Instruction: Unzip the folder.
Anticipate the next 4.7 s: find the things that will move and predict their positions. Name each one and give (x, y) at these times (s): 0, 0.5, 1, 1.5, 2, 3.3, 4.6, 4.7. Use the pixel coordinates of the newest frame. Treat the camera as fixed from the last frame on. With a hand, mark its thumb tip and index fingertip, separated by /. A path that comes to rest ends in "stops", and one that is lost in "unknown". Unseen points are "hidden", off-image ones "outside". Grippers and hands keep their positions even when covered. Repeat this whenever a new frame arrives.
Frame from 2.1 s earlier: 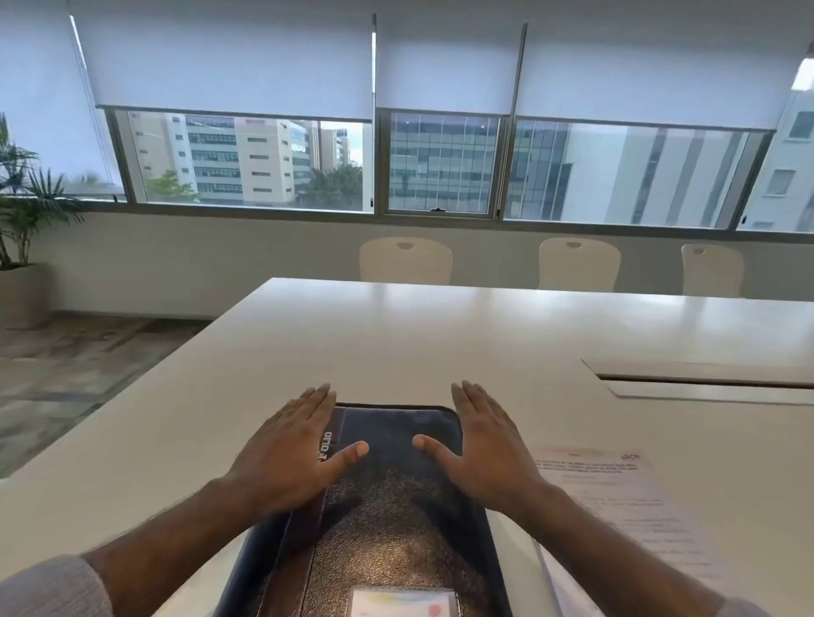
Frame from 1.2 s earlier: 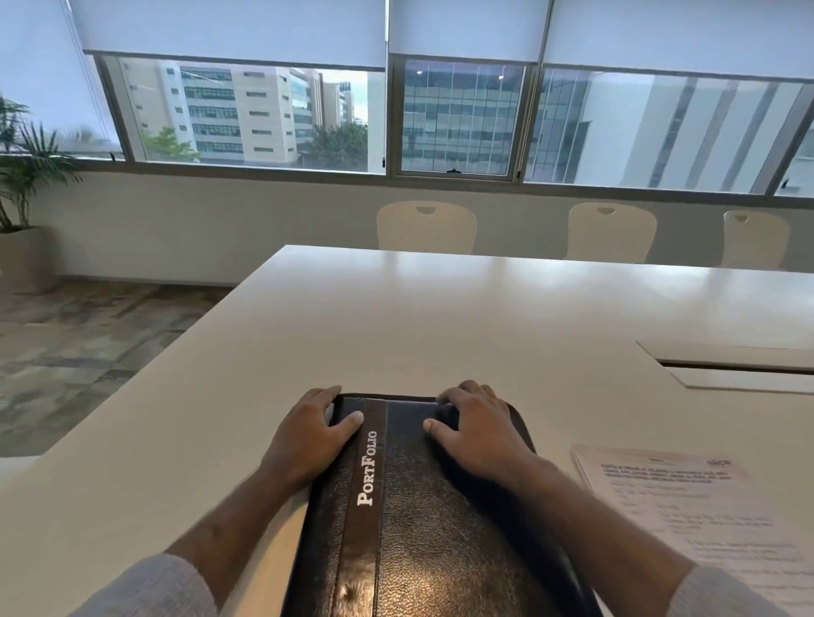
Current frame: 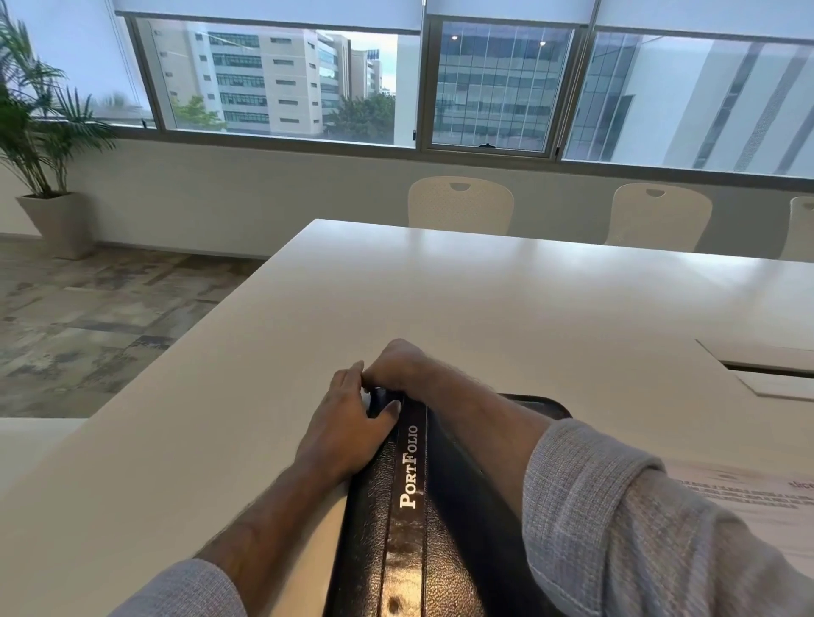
black leather zip portfolio folder: (452, 515) (454, 513) (456, 517) (456, 517) (462, 516) (476, 516) (495, 554) (496, 556)
left hand: (397, 397)/(360, 354) (393, 394)/(388, 370) (396, 395)/(391, 375) (396, 397)/(387, 378) (387, 380)/(386, 387) (385, 376)/(383, 388) (545, 503)/(501, 425) (546, 504)/(500, 424)
right hand: (364, 379)/(375, 386) (392, 380)/(398, 381) (394, 375)/(399, 374) (387, 375)/(389, 378) (406, 380)/(408, 381) (539, 392)/(552, 393) (604, 453)/(593, 454) (613, 470)/(604, 473)

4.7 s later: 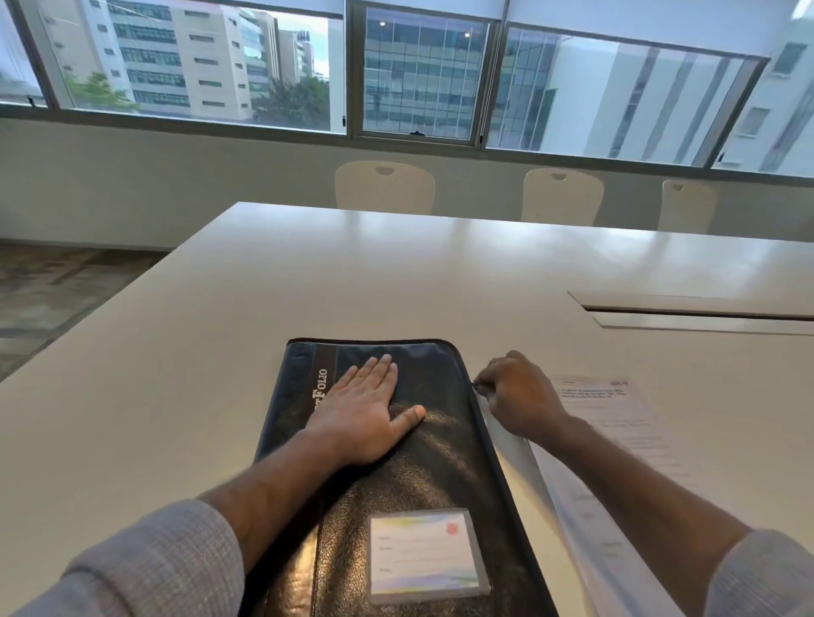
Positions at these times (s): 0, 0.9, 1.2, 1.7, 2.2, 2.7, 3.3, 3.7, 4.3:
black leather zip portfolio folder: (385, 452) (378, 456) (378, 457) (380, 468) (380, 452) (379, 450) (378, 455) (383, 454) (387, 452)
left hand: (422, 406)/(394, 357) (422, 406)/(393, 358) (423, 405)/(390, 356) (412, 607)/(395, 476) (411, 564)/(385, 456) (417, 563)/(388, 456) outside/(398, 574) outside/(395, 587) outside
right hand: (477, 380)/(474, 386) (530, 540)/(517, 536) outside outside outside outside outside outside outside

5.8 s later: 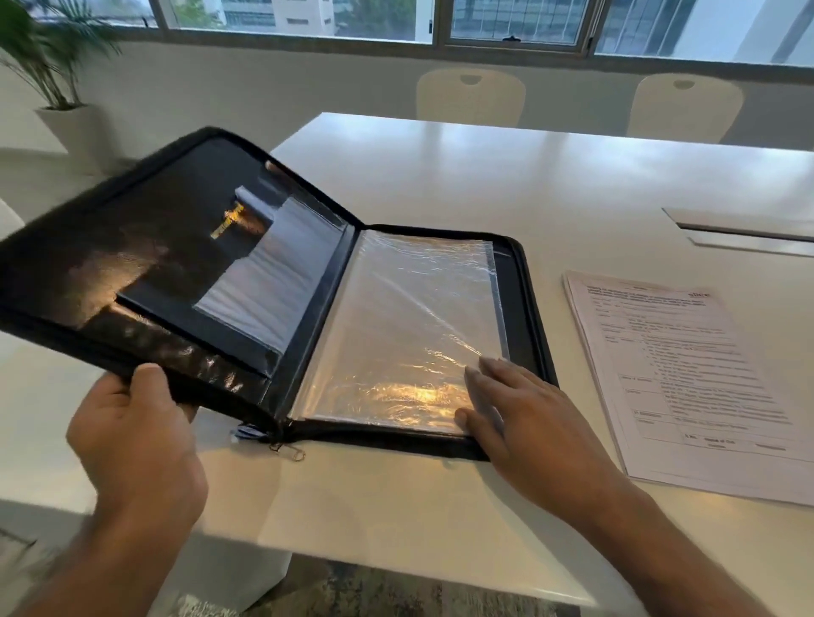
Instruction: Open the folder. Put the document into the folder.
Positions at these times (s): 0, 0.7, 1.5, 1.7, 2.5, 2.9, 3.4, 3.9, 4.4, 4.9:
printed paper document: (687, 371) (687, 371) (687, 371) (688, 375) (705, 372) (706, 359) (640, 312) (512, 288) (485, 256) (487, 210)
left hand: (153, 366)/(180, 367) (284, 384)/(259, 324) (598, 347)/(578, 347) (625, 349)/(588, 341) (666, 354)/(648, 352) (636, 339)/(653, 330) (557, 308)/(572, 284) (460, 258)/(470, 249) (482, 187)/(489, 208) (477, 139)/(493, 161)
right hand: (460, 407)/(462, 353) (460, 410)/(460, 360) (715, 363)/(720, 349) (738, 374)/(759, 363) (724, 381)/(746, 369) (723, 371)/(781, 352) (702, 337)/(677, 321) (571, 290)/(600, 236) (500, 207)/(491, 225) (471, 144)/(478, 183)

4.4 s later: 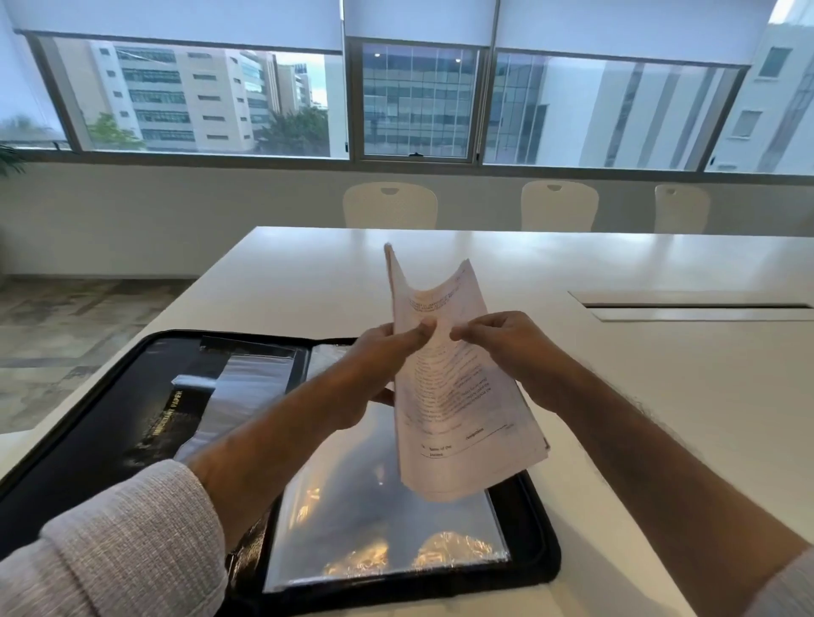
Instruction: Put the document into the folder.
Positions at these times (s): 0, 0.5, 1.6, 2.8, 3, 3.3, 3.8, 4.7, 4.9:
printed paper document: (452, 379) (444, 335) (423, 361) (443, 258) (451, 246) (448, 242) (429, 239) (404, 277) (404, 276)
left hand: (437, 317)/(443, 329) (425, 275)/(437, 285) (357, 352)/(356, 338) (374, 349)/(361, 348) (367, 342)/(370, 342) (363, 337)/(367, 339) (362, 331)/(369, 328) (336, 345)/(338, 346) (335, 342)/(337, 342)
right hand: (452, 327)/(446, 342) (419, 276)/(427, 304) (451, 342)/(459, 335) (465, 280)/(471, 266) (467, 272)/(472, 263) (459, 267)/(469, 257) (445, 265)/(451, 255) (433, 284)/(430, 270) (433, 284)/(430, 268)

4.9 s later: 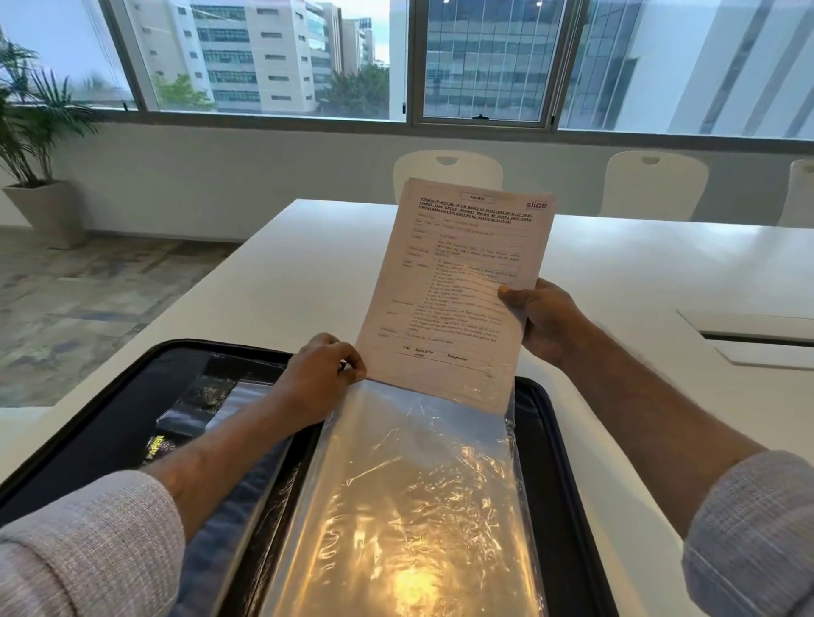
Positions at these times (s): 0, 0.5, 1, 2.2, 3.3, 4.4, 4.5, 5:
printed paper document: (458, 293) (445, 303) (442, 336) (436, 383) (424, 460) (423, 490) (423, 491) (424, 501)
left hand: (360, 370)/(362, 372) (354, 368)/(358, 374) (378, 370)/(378, 372) (508, 370)/(504, 379) (442, 377)/(446, 382) (447, 378)/(450, 380) (448, 377)/(450, 380) (446, 366)/(448, 373)
right hand: (496, 302)/(494, 278) (489, 302)/(483, 280) (483, 326)/(476, 308) (481, 367)/(470, 363) (502, 392)/(510, 401) (498, 360)/(505, 362) (475, 357)/(485, 345) (456, 386)/(459, 370)

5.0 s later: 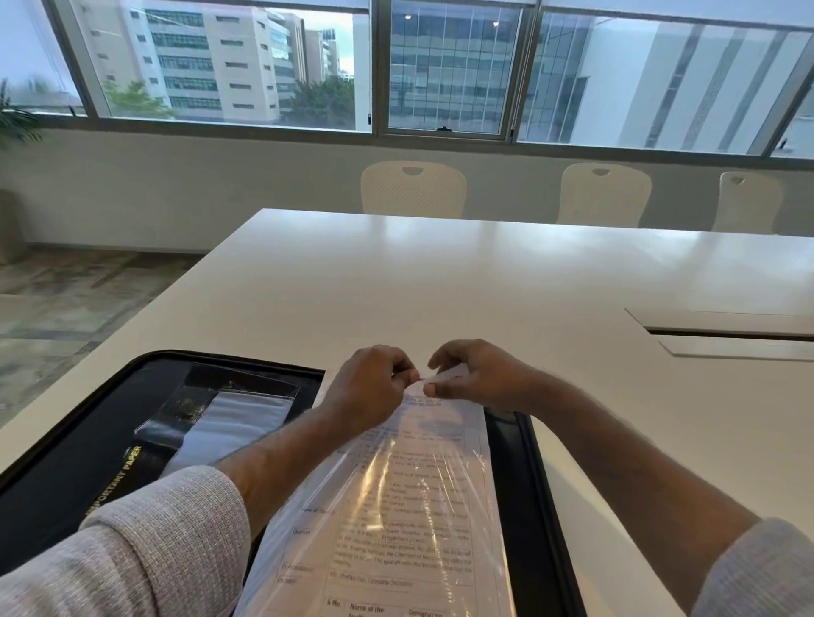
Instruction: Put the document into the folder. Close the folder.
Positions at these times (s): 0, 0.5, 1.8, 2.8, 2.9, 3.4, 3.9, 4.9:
black leather zip portfolio folder: (272, 506) (272, 506) (272, 506) (272, 506) (272, 506) (304, 506) (296, 519) (462, 496)
printed paper document: (397, 499) (397, 513) (408, 513) (397, 564) stops
left hand: (415, 369)/(417, 375) (410, 366)/(413, 376) (393, 388)/(372, 370) (322, 514)/(292, 436) (294, 527)/(259, 444) (71, 592)/(29, 528) outside (382, 559)/(359, 446)
right hand: (425, 387)/(428, 372) (426, 386)/(436, 398) (446, 390)/(460, 383) (398, 523)/(429, 425) (365, 542)/(399, 431) outside/(266, 492) outside/(220, 512) (580, 469)/(508, 468)

